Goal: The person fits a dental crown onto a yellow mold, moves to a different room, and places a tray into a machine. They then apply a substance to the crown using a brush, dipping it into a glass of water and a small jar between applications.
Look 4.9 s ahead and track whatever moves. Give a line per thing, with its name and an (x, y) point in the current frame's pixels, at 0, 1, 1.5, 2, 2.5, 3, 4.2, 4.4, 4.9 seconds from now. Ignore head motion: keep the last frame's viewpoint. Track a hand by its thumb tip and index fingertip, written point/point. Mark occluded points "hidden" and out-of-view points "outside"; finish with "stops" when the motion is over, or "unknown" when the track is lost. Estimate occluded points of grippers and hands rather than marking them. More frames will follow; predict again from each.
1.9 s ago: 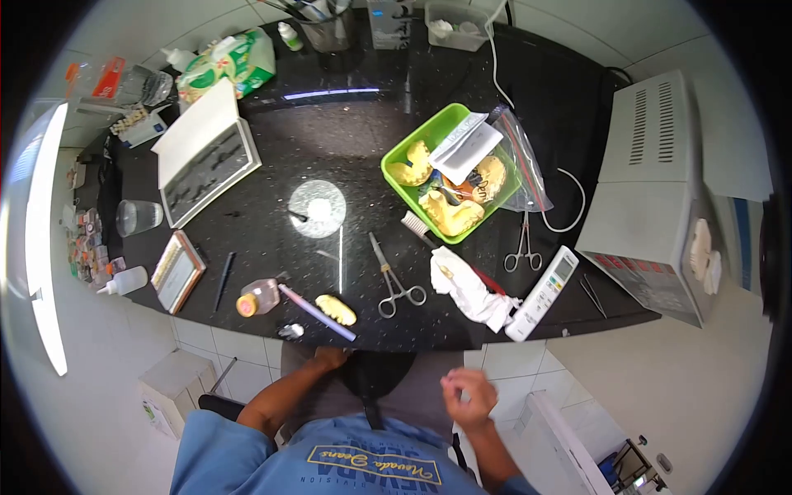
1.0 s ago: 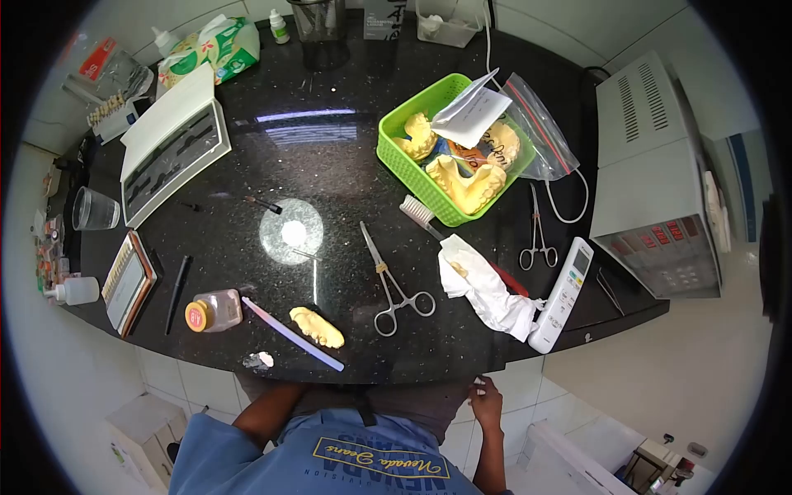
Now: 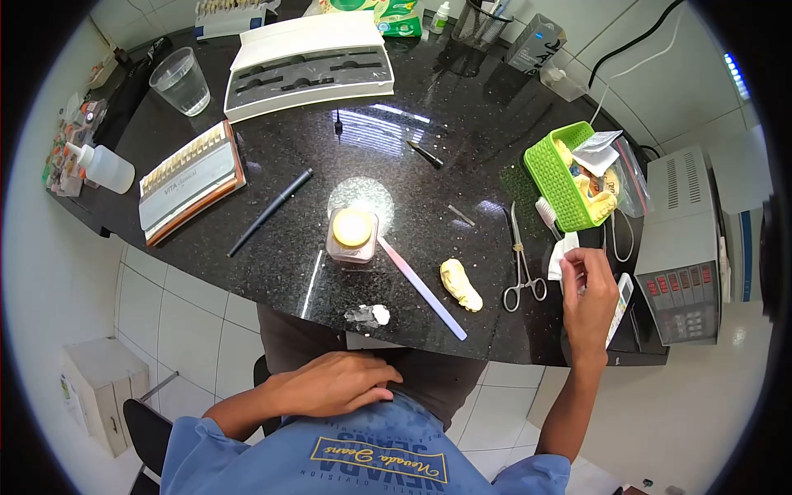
yellow dental mold: (460, 285) (460, 285) (460, 285) (460, 285) (460, 285) (460, 285) (487, 281) (494, 284) (510, 289)
small dental crown: hidden (562, 299) (546, 332) (540, 328) (530, 332) (527, 335) (521, 301) (531, 299) (532, 297)
left hand: (392, 397)/(396, 381) (535, 319)/(551, 290) (538, 337)/(545, 322) (526, 336)/(536, 319) (517, 331)/(525, 301) (505, 334)/(519, 314) (464, 299)/(490, 278) (481, 308)/(501, 278) (513, 308)/(516, 267)
right hand: (568, 263)/(573, 259) (558, 312)/(568, 290) (546, 348)/(556, 330) (531, 339)/(566, 306) (520, 338)/(542, 326) (513, 340)/(536, 328) (522, 309)/(528, 291) (529, 307)/(535, 289) (528, 305)/(539, 285)

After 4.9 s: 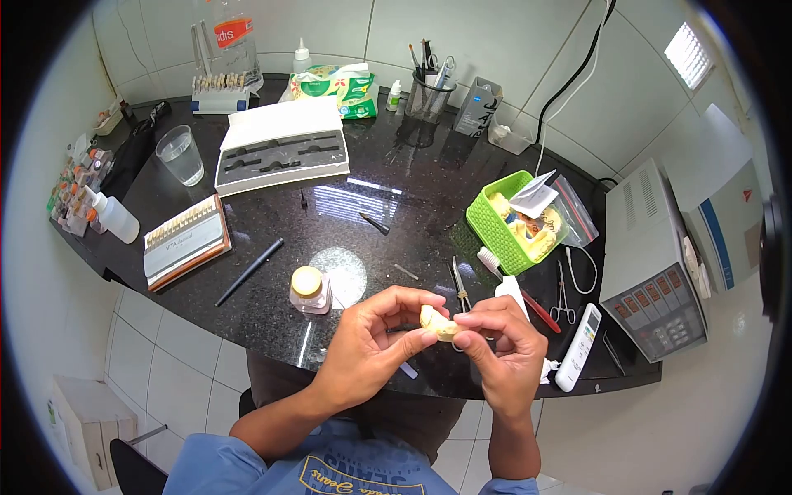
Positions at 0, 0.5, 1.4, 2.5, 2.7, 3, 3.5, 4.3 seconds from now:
yellow dental mold: (439, 324) (440, 330) (433, 364) (447, 341) (448, 343) (448, 345) (439, 345) (446, 345)
left hand: (438, 337)/(440, 304) (434, 331)/(434, 295) (441, 334)/(457, 339) (438, 340)/(445, 315) (439, 344)/(445, 317) (441, 345)/(446, 318) (433, 335)/(440, 302) (435, 361)/(439, 344)
right hand: (454, 335)/(462, 316) (450, 338)/(458, 319) (454, 371)/(448, 355) (461, 339)/(461, 324) (461, 339)/(460, 324) (464, 338)/(460, 328) (449, 350)/(453, 307) (456, 361)/(465, 335)

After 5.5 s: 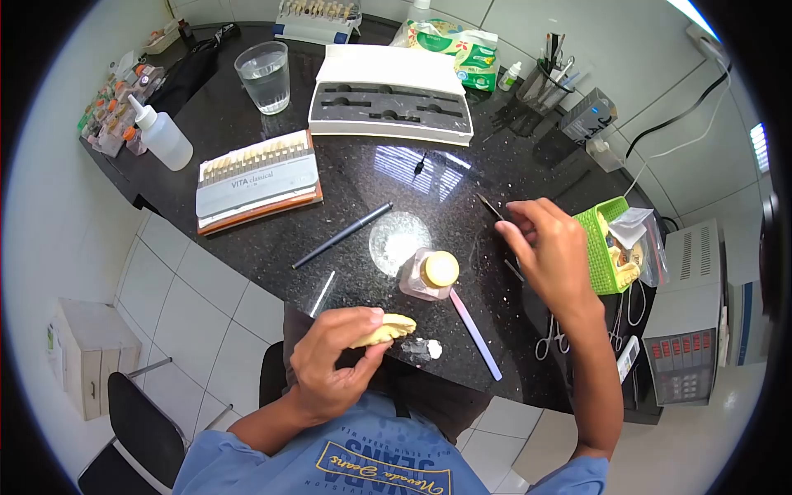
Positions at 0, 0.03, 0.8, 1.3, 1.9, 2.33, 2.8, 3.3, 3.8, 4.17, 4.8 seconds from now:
yellow dental mold: (385, 329) (385, 330) (357, 295) (363, 274) (379, 275) (370, 278) (370, 278) (370, 278) (370, 278) (370, 278) (373, 269)
short black brush tip: (493, 209) (492, 209) (274, 34) (332, 8) (607, 322) (597, 329) (625, 347) (474, 370) (491, 366) (507, 334) (529, 319)
dark blue brush handle: (343, 235) (343, 235) (343, 235) (343, 235) (343, 235) (343, 235) (351, 214) (391, 365) (422, 392) (493, 413) (510, 397)
flat pink and blue tool: (475, 334) (475, 334) (475, 334) (475, 334) (475, 334) (475, 334) (475, 334) (475, 334) (475, 334) (475, 334) (479, 315)
left hand: (383, 341)/(374, 320) (384, 341)/(376, 321) (364, 320)/(362, 296) (369, 298)/(366, 277) (371, 294)/(370, 270) (354, 280)/(334, 249) (331, 229)/(336, 210) (361, 377)/(376, 361) (402, 406)/(415, 383) (431, 412)/(428, 381) (358, 288)/(366, 264)
right hand: (513, 226)/(517, 217) (508, 223)/(513, 216) (277, 14)/(277, 10) (345, 3)/outside (618, 334)/(620, 322) (607, 339)/(608, 327) (621, 348)/(624, 341) (442, 381)/(454, 363) (455, 384)/(462, 380) (485, 369)/(499, 369) (497, 357)/(507, 353)

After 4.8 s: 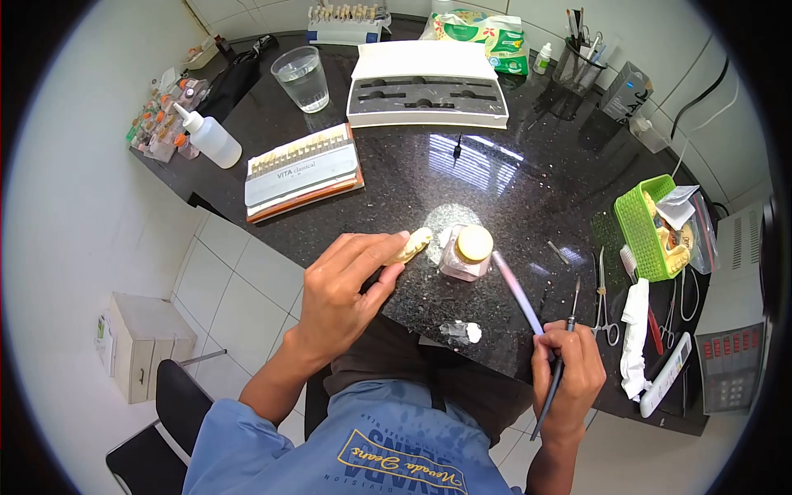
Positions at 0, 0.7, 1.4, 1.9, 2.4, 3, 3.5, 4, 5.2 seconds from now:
yellow dental mold: (410, 247) (456, 349) (474, 357) (471, 362) (472, 351) (473, 344) (449, 322) stops
small dental crown: hidden (459, 332) (473, 352) (474, 357) hidden hidden hidden hidden hidden
short black brush tip: (574, 304) (548, 294) (546, 312) (539, 313) (548, 309) (568, 307) (513, 346) (508, 334) (492, 355)
dark blue brush handle: (551, 390) (525, 407) (543, 410) (546, 408) (539, 411) (549, 409) (558, 418) (550, 406) (561, 404)
left hand: (396, 267)/(401, 242) (437, 367)/(444, 330) (466, 363)/(466, 345) (462, 368)/(465, 347) (467, 374)/(467, 339) (464, 360)/(467, 330) (442, 336)/(448, 307) (446, 330)/(445, 301) (446, 335)/(447, 299)
right hand: (539, 345)/(549, 340) (470, 357)/(493, 314) (486, 369)/(504, 335) (488, 371)/(506, 336) (484, 372)/(503, 343) (524, 376)/(528, 336) (512, 374)/(524, 351) (501, 373)/(515, 351) (499, 376)/(519, 357)

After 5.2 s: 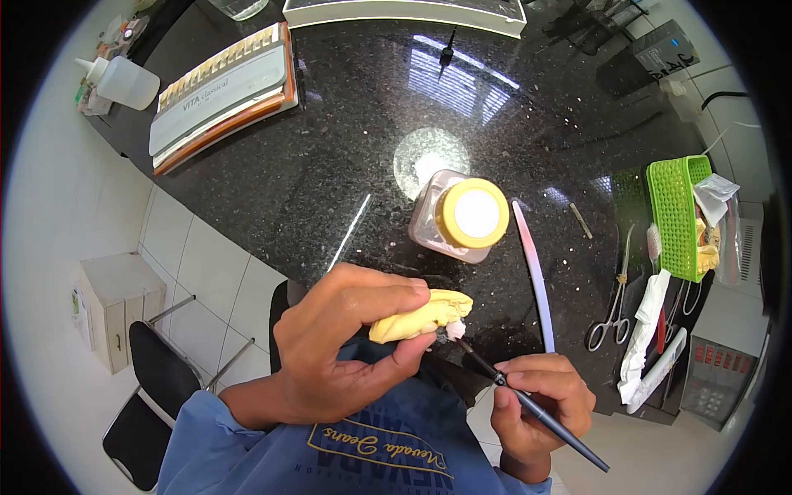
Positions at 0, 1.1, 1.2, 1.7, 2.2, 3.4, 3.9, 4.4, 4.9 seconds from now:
yellow dental mold: (422, 316) (424, 323) (423, 322) (422, 321) (421, 322) (420, 333) (411, 322) (422, 320) (422, 322)
short black brush tip: (478, 360) (481, 362) (484, 361) (482, 360) hidden hidden (657, 362) (596, 399) (486, 361)
dark blue brush handle: (554, 426) (560, 426) (562, 425) (559, 425) (644, 447) hidden (648, 420) (622, 461) (561, 427)
left hand: (415, 333)/(419, 291) (417, 337)/(423, 297) (418, 337)/(424, 298) (413, 338)/(412, 296) (424, 337)/(407, 303) (411, 340)/(405, 319) (413, 335)/(397, 305) (427, 331)/(412, 302) (422, 333)/(408, 302)
right hand: (484, 387)/(515, 372) (490, 385)/(517, 374) (492, 385)/(518, 373) (489, 385)/(518, 372) (614, 403)/(631, 363) unknown

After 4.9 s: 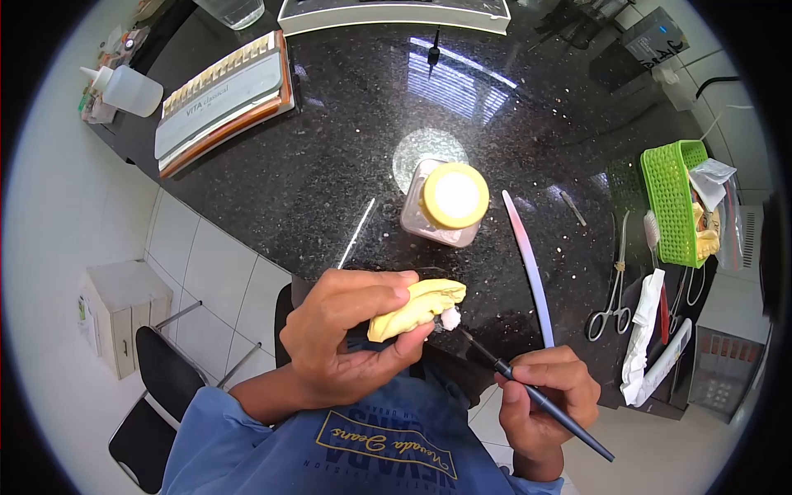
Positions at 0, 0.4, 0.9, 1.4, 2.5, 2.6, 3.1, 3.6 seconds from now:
short black brush tip: (483, 350) (483, 351) (484, 352) (485, 353) (468, 355) (469, 353) stops
dark blue brush handle: (561, 416) (561, 415) (560, 417) (560, 417) (539, 433) (539, 431) (535, 427) (532, 425)
left hand: (417, 322)/(400, 288) (429, 323)/(403, 289) (430, 324)/(404, 290) (430, 323)/(406, 289) (425, 327)/(408, 292) (426, 327)/(408, 292) (430, 328)/(408, 290) (432, 329)/(409, 293)
right hand: (495, 380)/(521, 369) (494, 381)/(521, 369) (495, 384)/(521, 370) (494, 382)/(520, 369) (487, 412)/(522, 394) (483, 406)/(518, 392) (478, 396)/(508, 386) (477, 394)/(504, 384)

